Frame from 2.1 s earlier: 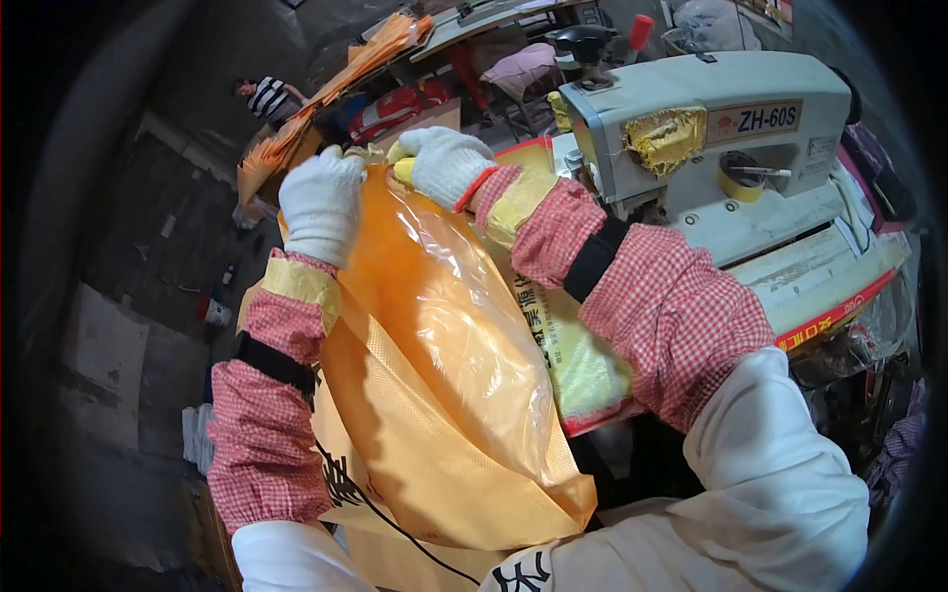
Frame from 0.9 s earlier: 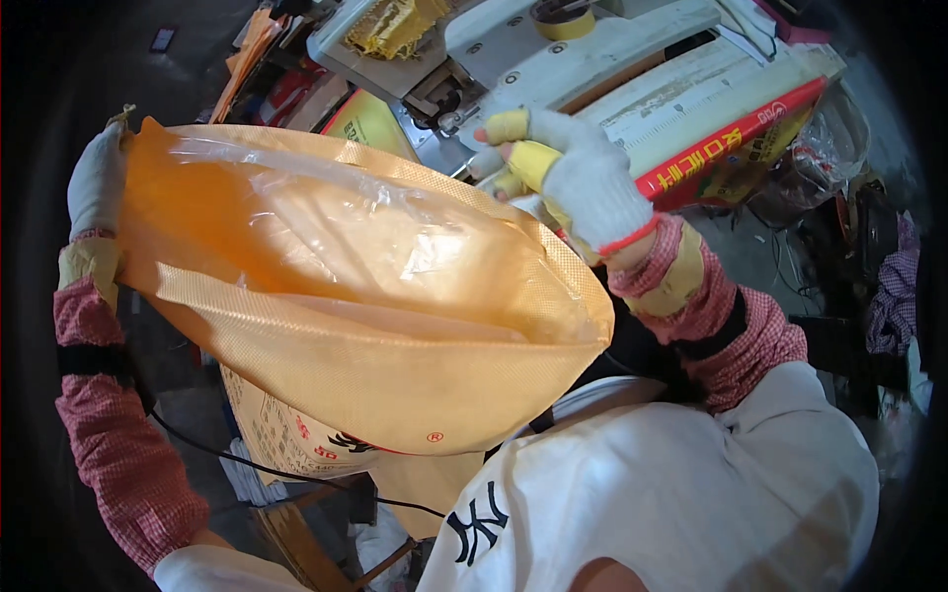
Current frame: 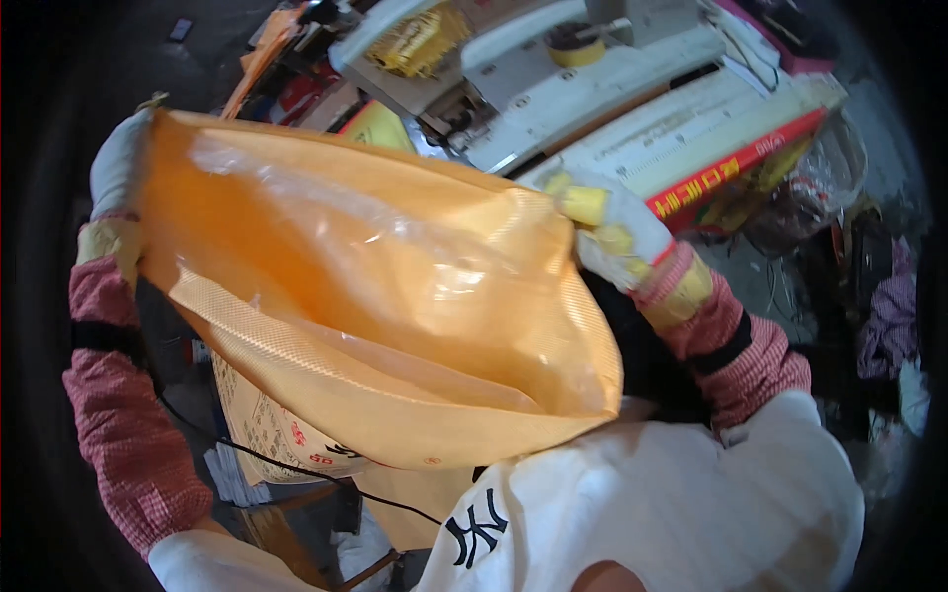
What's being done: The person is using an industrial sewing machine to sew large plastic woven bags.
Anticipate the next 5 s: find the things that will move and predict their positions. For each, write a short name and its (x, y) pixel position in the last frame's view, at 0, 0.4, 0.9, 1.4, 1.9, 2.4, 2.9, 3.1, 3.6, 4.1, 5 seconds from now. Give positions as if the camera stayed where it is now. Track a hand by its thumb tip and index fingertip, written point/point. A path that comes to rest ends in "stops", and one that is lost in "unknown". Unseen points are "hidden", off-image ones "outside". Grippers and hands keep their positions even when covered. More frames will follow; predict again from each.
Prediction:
orange woven plastic bag with clear liner: (378, 303) (369, 289) (336, 300) (338, 300) (350, 292) (270, 393) (476, 297) (468, 292) (477, 296) (473, 295) (458, 306)
left hand: (151, 118)/(151, 119) (163, 119)/(165, 115) (162, 129)/(165, 123) (162, 135)/(165, 125) (153, 145)/(159, 134) (79, 177)/(84, 176) (395, 147)/(400, 143) (393, 143)/(398, 133) (395, 131)/(395, 123) (402, 130)/(402, 122) (407, 162)/(413, 160)
right hand: (551, 220)/(539, 213) (432, 197)/(408, 138) (382, 224)/(370, 186) (393, 185)/(393, 178) (436, 156)/(448, 131) (228, 360)/(234, 351) (583, 295)/(579, 295) (574, 272)/(576, 252) (502, 217)/(518, 221) (500, 222)/(497, 229) (521, 247)/(511, 239)

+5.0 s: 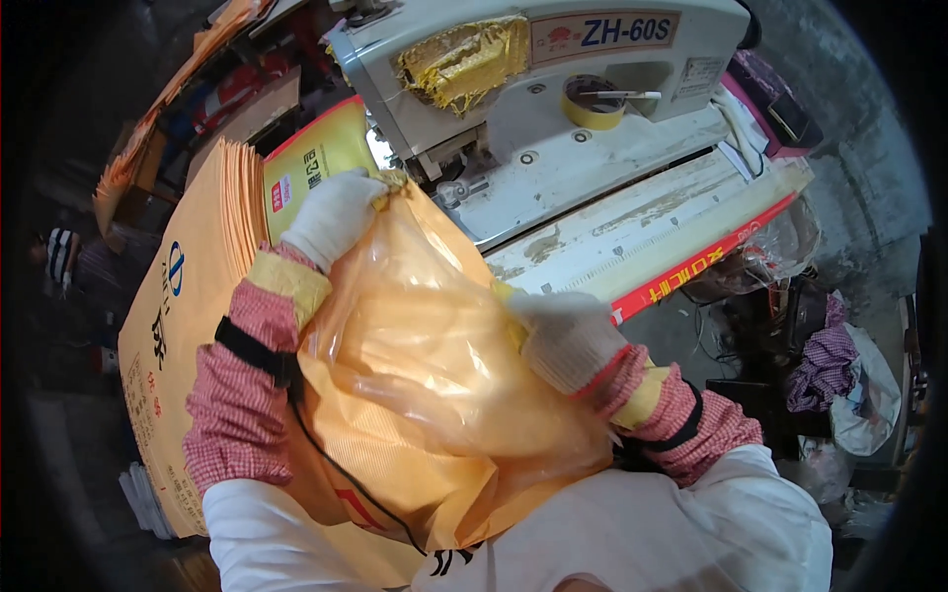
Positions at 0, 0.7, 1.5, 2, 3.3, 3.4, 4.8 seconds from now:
orange woven plastic bag with clear liner: (430, 385) (400, 381) (358, 394) (323, 372) (295, 393) (287, 389) (310, 328)
left hand: (370, 200)/(377, 197) (301, 160)/(310, 123) (221, 515)/(231, 523) (340, 484)/(317, 485) unknown
right hand: (513, 328)/(497, 315) (485, 273)/(482, 266) (530, 285)/(524, 280) (554, 279)/(537, 247) (504, 327)/(492, 292) (504, 329)/(491, 294) (460, 241)/(450, 222)

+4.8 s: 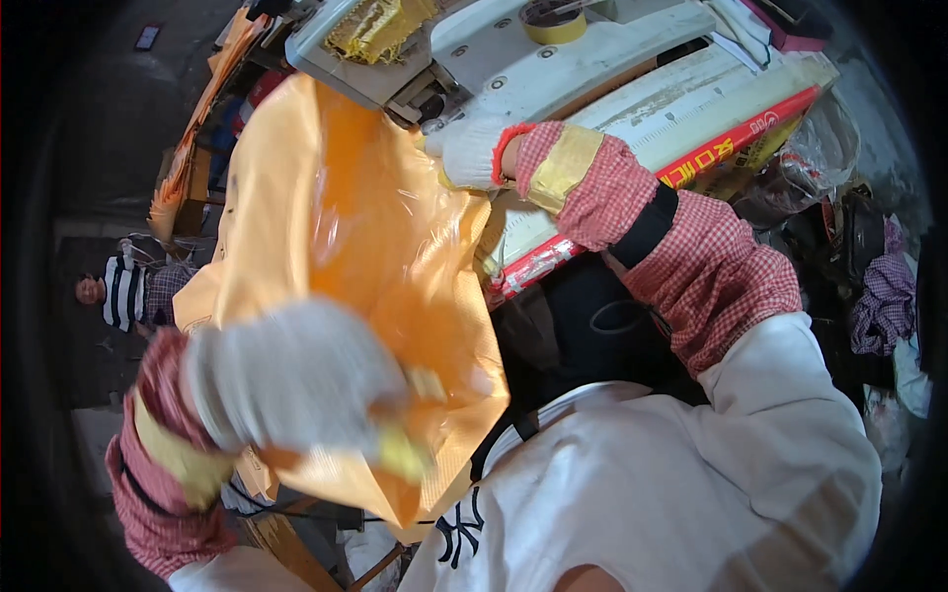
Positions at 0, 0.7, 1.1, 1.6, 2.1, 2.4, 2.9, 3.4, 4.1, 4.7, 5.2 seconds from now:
orange woven plastic bag with clear liner: (333, 266) (348, 283) (347, 291) (343, 284) (341, 281) (341, 285) (345, 280) (344, 293) (338, 285) (361, 302) (339, 296)
left hand: (380, 420)/(372, 380) (458, 382)/(463, 354) (459, 396)/(461, 376) (433, 360)/(453, 338) (444, 316)/(468, 267) (452, 320)/(472, 267) (453, 324)/(473, 273) (446, 271)/(464, 256) (430, 265)/(452, 259) (457, 342)/(476, 273) (452, 332)/(453, 272)
right hand: (454, 171)/(446, 157) (489, 276)/(475, 252) (486, 269)/(468, 259) (503, 271)/(493, 267) (527, 269)/(514, 266) (518, 300)/(504, 295) (567, 302)/(558, 303) (514, 296)/(504, 285) (533, 338)/(503, 332) (583, 437)/(569, 427) (509, 284)/(518, 260)

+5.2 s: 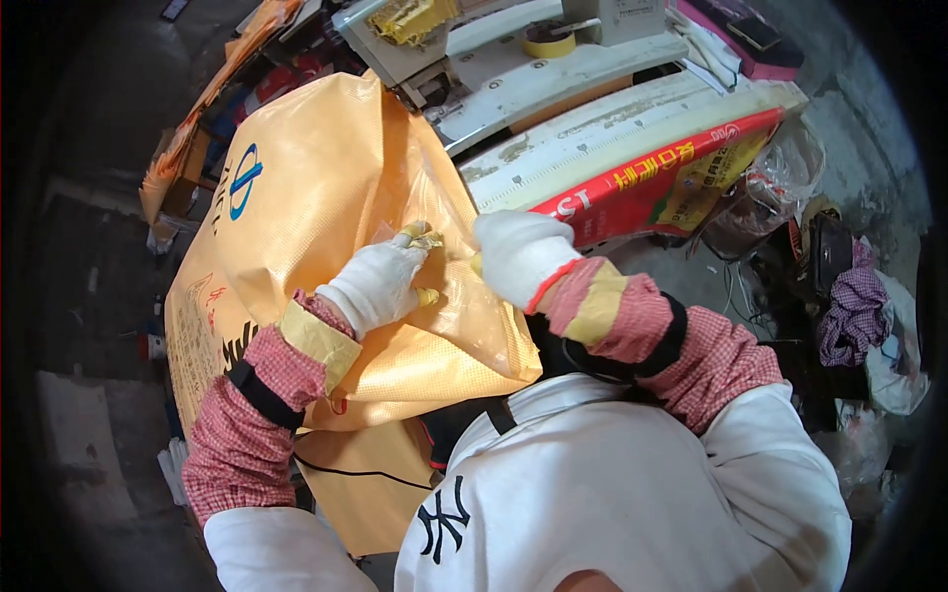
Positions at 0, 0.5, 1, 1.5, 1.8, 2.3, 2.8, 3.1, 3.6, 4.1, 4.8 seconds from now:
orange woven plastic bag with clear liner: (326, 244) (319, 253) (318, 248) (313, 250) (317, 239) (322, 227) (342, 248) (340, 219) (331, 219) (332, 215) (330, 223)
left hand: (426, 296)/(434, 239) (409, 269)/(416, 255) (408, 257)/(409, 244) (460, 278)/(451, 217) (456, 283)/(469, 249) (436, 205)/(430, 184) (354, 211)/(345, 213) (343, 214)/(325, 220) (465, 325)/(464, 310) (444, 255)/(452, 233) (464, 306)/(475, 260)
right hand: (485, 251)/(495, 233) (466, 197)/(484, 181) (477, 195)/(488, 181) (467, 194)/(481, 185) (478, 196)/(482, 179) (481, 202)/(483, 194) (472, 205)/(476, 206) (445, 154)/(448, 148) (459, 180)/(440, 160) (499, 238)/(486, 222) (482, 199)/(479, 180)

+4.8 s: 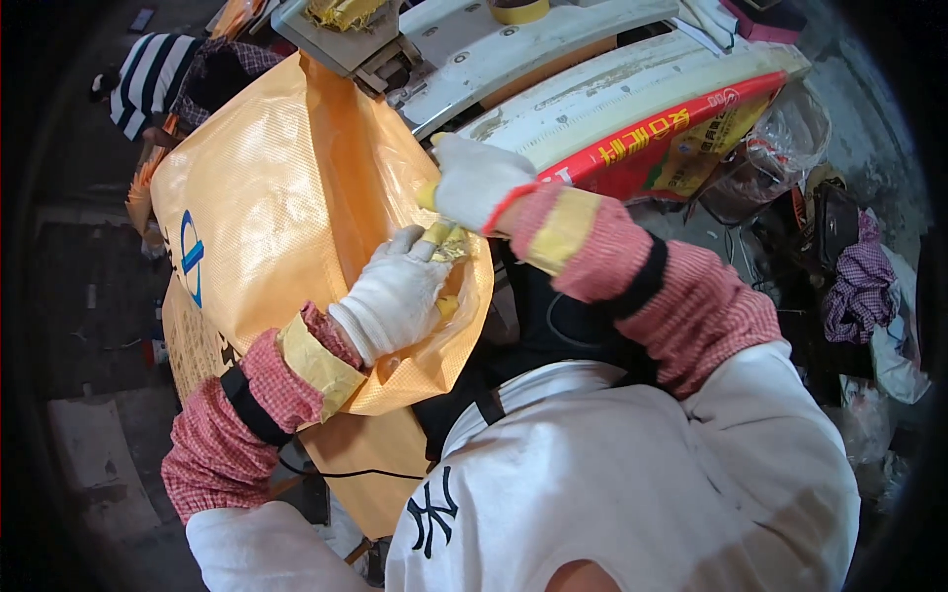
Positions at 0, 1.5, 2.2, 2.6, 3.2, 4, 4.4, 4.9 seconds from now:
orange woven plastic bag with clear liner: (296, 229) (326, 233) (325, 247) (324, 239) (316, 241) (319, 233) (292, 194) (277, 234)
left hand: (443, 301)/(451, 251) (385, 247)/(378, 235) (393, 210)/(404, 200) (388, 176)/(379, 151) (384, 157)/(396, 147) (397, 233)/(408, 229) (362, 273)/(362, 218) (349, 443)/(348, 412)
right hand: (454, 185)/(451, 163) (467, 293)/(451, 293) (481, 239)/(490, 218) (459, 193)/(458, 182) (454, 176)/(453, 166) (426, 171)/(441, 161) (412, 170)/(432, 158) (408, 192)/(418, 174)

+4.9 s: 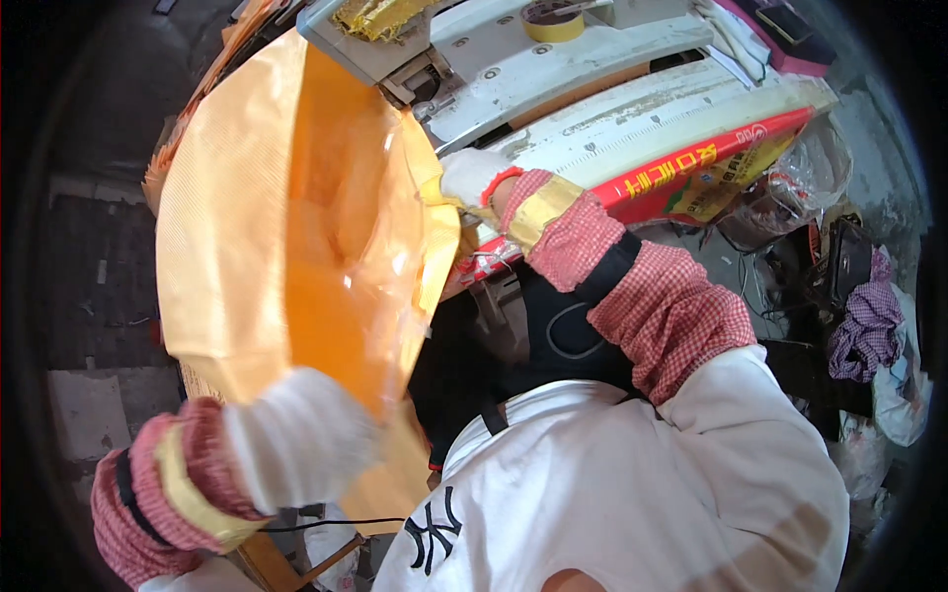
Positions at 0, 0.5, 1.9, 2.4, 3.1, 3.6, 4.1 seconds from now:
orange woven plastic bag with clear liner: (296, 244) (363, 278) (323, 256) (324, 245) (324, 256) (325, 245) (332, 244)
left hand: (359, 458)/(360, 428) (481, 239)/(475, 206) (429, 288)/(418, 249) (427, 278)/(418, 245) (442, 251)/(428, 226) (440, 242)/(425, 232) (464, 238)/(449, 238)
right hand: (429, 206)/(441, 188) (468, 270)/(476, 250) (505, 255)/(495, 254) (494, 289)/(484, 289) (534, 295)/(523, 289) (494, 256)/(504, 222) (492, 237)/(499, 232)

